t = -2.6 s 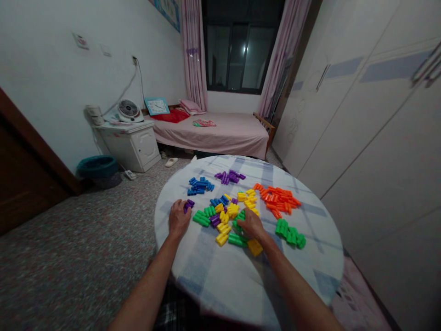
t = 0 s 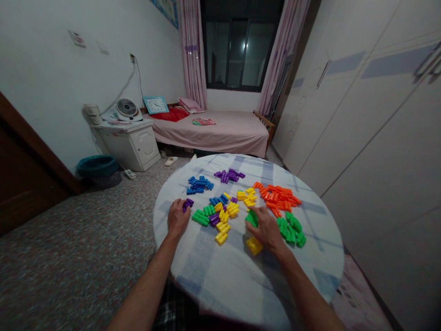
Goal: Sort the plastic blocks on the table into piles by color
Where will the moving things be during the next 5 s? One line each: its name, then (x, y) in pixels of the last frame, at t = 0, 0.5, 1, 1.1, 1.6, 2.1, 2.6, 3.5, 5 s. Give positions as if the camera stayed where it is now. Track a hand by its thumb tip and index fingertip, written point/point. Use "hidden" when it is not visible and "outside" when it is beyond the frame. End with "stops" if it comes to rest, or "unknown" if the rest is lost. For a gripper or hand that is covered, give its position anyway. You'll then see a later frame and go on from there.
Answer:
long green block bunch: (252, 219) (300, 223) (306, 228) stops
left hand: (188, 206)/(187, 200) (188, 207)/(187, 200) (188, 207)/(187, 201) (188, 206)/(187, 200) (188, 206)/(187, 200) (188, 205)/(188, 199) (203, 210)/(206, 205) (221, 222)/(221, 218) (225, 208)/(226, 203)
right hand: (249, 221)/(249, 208) (298, 220)/(298, 217) (276, 213)/(279, 211) (275, 214)/(278, 212) (275, 210)/(279, 206) (265, 202)/(263, 195) (258, 215)/(256, 208) stops

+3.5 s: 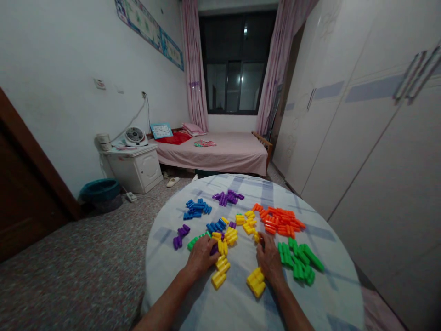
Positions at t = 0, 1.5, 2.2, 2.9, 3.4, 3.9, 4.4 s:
purple block: (214, 248) hidden hidden (221, 218) (234, 233) (206, 219) (182, 228)
small purple block: (232, 224) (232, 224) (228, 221) (224, 217) (236, 230) (209, 216) hidden
long yellow block: hidden hidden hidden (234, 231) (247, 239) (250, 238) (250, 239)
left hand: (218, 253)/(218, 247) (223, 235)/(224, 230) (236, 228)/(234, 222) (229, 219)/(228, 219) (241, 233)/(239, 231) (214, 214)/(212, 213) (188, 224)/(189, 223)
right hand: (260, 244)/(257, 234) (260, 245)/(256, 237) (260, 245)/(256, 238) (258, 242)/(257, 236) (248, 247)/(249, 237) (254, 243)/(254, 240) (255, 242)/(255, 239)

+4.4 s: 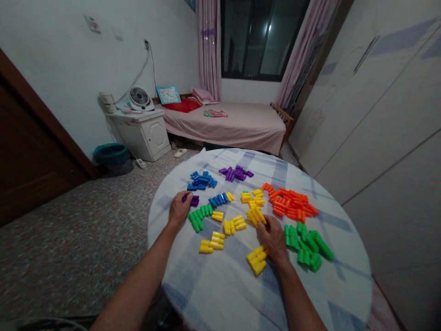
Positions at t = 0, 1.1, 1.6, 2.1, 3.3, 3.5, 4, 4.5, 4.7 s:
cluster of green blocks: (200, 216) (200, 216) (200, 216) (200, 216) (210, 215) (209, 217) (207, 217) (220, 205) (245, 210)
bunch of blue blocks: (218, 200) (224, 198) (213, 179) (206, 178) (203, 179) (203, 179) (203, 179) hidden hidden
left hand: (191, 195)/(192, 194) (224, 204)/(225, 193) (215, 182)/(215, 175) (208, 176)/(208, 171) (210, 219)/(214, 211) (209, 218)/(214, 211) (210, 216)/(211, 210) (224, 199)/(223, 194) (248, 202)/(245, 198)
right hand: (260, 221)/(260, 218) (260, 222)/(260, 217) (260, 222)/(259, 218) (261, 222)/(260, 218) (261, 222)/(259, 217) (261, 223)/(259, 217) (262, 224)/(259, 218) (260, 230)/(261, 219) (247, 239)/(250, 223)

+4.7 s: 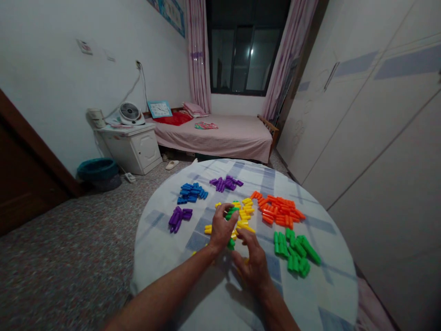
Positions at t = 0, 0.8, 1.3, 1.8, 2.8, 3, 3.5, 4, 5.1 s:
cluster of green blocks: (232, 221) (248, 243) (303, 243) (303, 248) (303, 260) stops
stepped yellow block: (203, 255) (203, 255) (203, 255) (203, 255) (208, 255) (205, 244) (205, 238) (201, 244) (178, 258)
left hand: (236, 211)/(234, 208) (254, 235)/(252, 229) (214, 222)/(215, 218) (212, 226)/(214, 222) (202, 260)/(208, 252) (200, 249)/(205, 248) (204, 235)/(208, 229) (194, 252)/(197, 236) (219, 242)/(222, 227)
right hand: (236, 250)/(238, 233) (244, 239)/(245, 225) (300, 238)/(304, 228) (285, 240)/(284, 229) (255, 233)/(251, 227) (256, 234)/(251, 227) stops

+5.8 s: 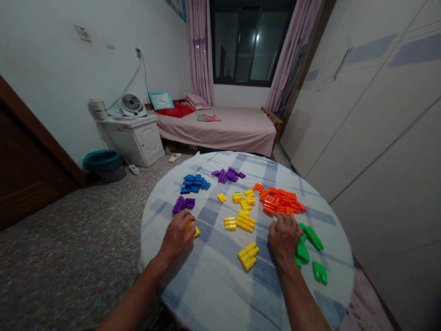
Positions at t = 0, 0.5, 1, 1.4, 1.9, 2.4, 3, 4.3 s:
wide yellow block: (248, 256) (248, 256) (251, 250) (235, 232) (233, 224) (182, 223) (190, 229) (190, 229)
short yellow block: (230, 223) (230, 223) (230, 223) (230, 224) (231, 225) (185, 218) hidden hidden
left hand: (195, 224)/(197, 223) (212, 232)/(215, 224) (251, 260)/(253, 246) (237, 237)/(242, 223) (234, 228)/(238, 215) (189, 223)/(190, 211) (181, 213)/(179, 202) (195, 207)/(191, 195)

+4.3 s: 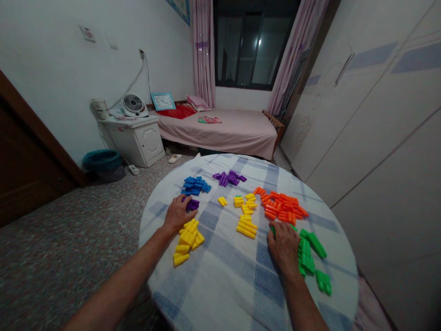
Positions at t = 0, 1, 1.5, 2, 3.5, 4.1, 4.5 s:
purple block: hidden (189, 199) (189, 200) (192, 199) (227, 171) (221, 170) (221, 170)
bunch of purple blocks: (192, 205) (194, 203) (194, 206) (197, 202) (227, 172) (217, 174) (217, 174)
left hand: (196, 210)/(192, 198) (195, 206)/(197, 198) (192, 207)/(198, 199) (197, 203)/(201, 197) (229, 171)/(227, 172) (198, 183)/(197, 178) (226, 231)/(232, 220)

